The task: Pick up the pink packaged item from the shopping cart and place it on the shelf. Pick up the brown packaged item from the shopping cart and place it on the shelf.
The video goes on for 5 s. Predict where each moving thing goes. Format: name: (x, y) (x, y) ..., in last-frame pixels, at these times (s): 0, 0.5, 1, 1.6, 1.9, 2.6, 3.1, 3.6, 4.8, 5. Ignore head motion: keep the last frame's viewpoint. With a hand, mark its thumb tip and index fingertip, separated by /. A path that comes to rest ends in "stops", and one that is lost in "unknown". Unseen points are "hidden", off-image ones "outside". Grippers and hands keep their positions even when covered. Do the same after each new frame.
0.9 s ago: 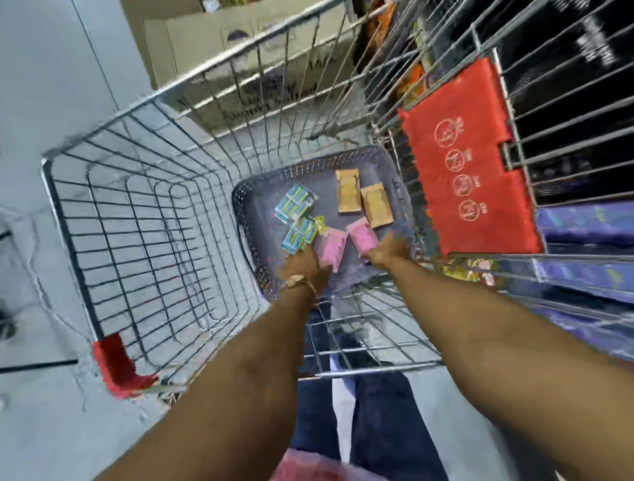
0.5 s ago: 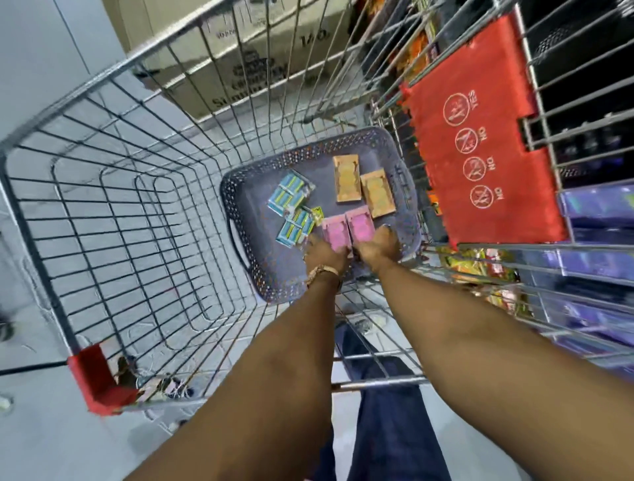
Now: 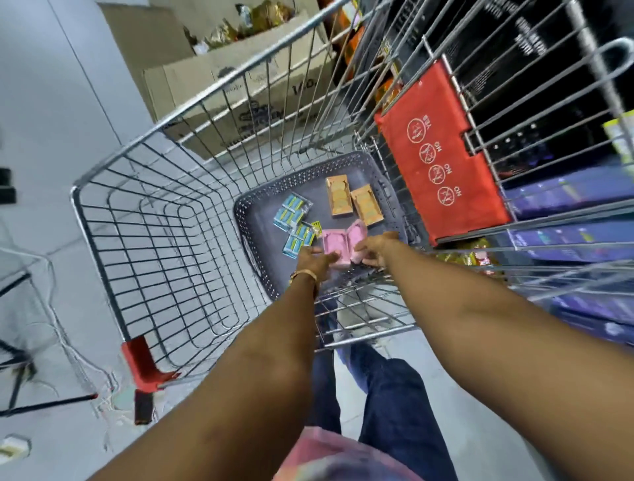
pink packaged item: (336, 247) (505, 153) outside outside outside outside stops
pink packaged item: (357, 240) (551, 157) outside outside outside outside stops
brown packaged item: (339, 194) (339, 194) (339, 194) (339, 194) (339, 194) (339, 194) (339, 194) (338, 194) (420, 128) (579, 82)
brown packaged item: (367, 204) (367, 204) (367, 204) (367, 204) (367, 204) (367, 204) (367, 204) hidden (437, 147) (573, 117)
left hand: (339, 255)/(325, 250) (495, 183)/(486, 162) outside outside outside (613, 141)/outside (334, 237)/(333, 239) (347, 208)/(327, 207) (413, 151)/(397, 143) (558, 124)/(539, 105)
right hand: (354, 250)/(358, 251) (558, 190)/(566, 184) outside outside outside (632, 152)/(633, 147) (397, 204)/(391, 207) unknown

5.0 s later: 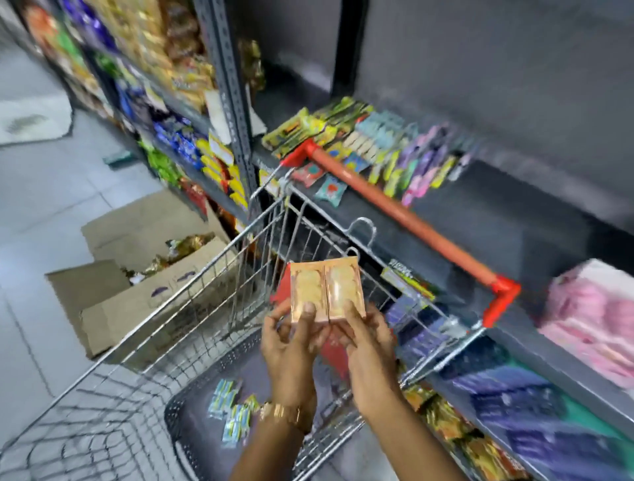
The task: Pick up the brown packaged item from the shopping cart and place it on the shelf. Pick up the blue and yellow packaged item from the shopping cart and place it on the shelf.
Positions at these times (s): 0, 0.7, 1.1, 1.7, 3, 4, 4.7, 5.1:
brown packaged item: (308, 291) (622, 313) (620, 309) (611, 291) hidden hidden hidden (613, 300)
brown packaged item: (344, 288) outside outside outside hidden hidden hidden outside
blue and yellow packet: (223, 399) (223, 399) (223, 399) (223, 399) (223, 399) (221, 394) (265, 330) (469, 318)
blue and yellow packet: (237, 424) (237, 424) (237, 424) (237, 424) (237, 424) (240, 422) (319, 331) (537, 353)
left hand: (314, 307)/(303, 301) (613, 326)/(599, 305) (614, 338)/(589, 301) (579, 306)/(599, 293) (235, 470)/(221, 445) (230, 406)/(218, 403) (266, 338)/(252, 325) (468, 349)/(460, 297)
right hand: (350, 305)/(352, 297) outside (629, 368)/outside outside (274, 430)/(283, 412) (235, 422)/(245, 409) (322, 330)/(326, 330) (554, 366)/(576, 372)

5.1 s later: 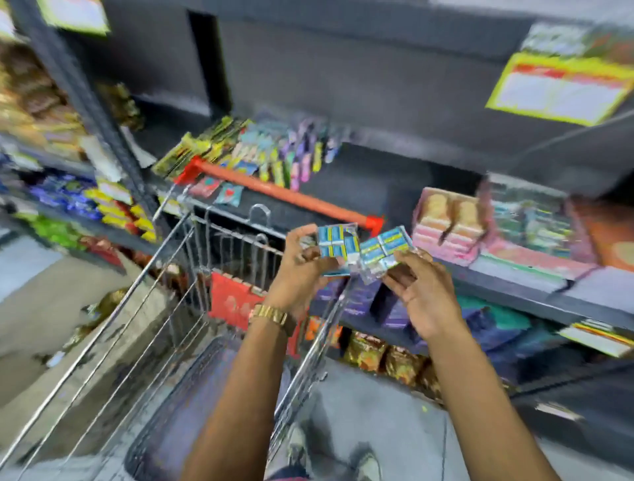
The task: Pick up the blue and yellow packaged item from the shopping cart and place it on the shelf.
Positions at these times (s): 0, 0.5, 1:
blue and yellow packet: (338, 246) (527, 234) (514, 221)
blue and yellow packet: (384, 252) (601, 251) (574, 237)
left hand: (341, 266)/(323, 231) (528, 251)/(522, 217) (510, 233)/(507, 221)
right hand: (396, 256)/(402, 252) (592, 264)/(613, 260) (580, 252)/(576, 247)

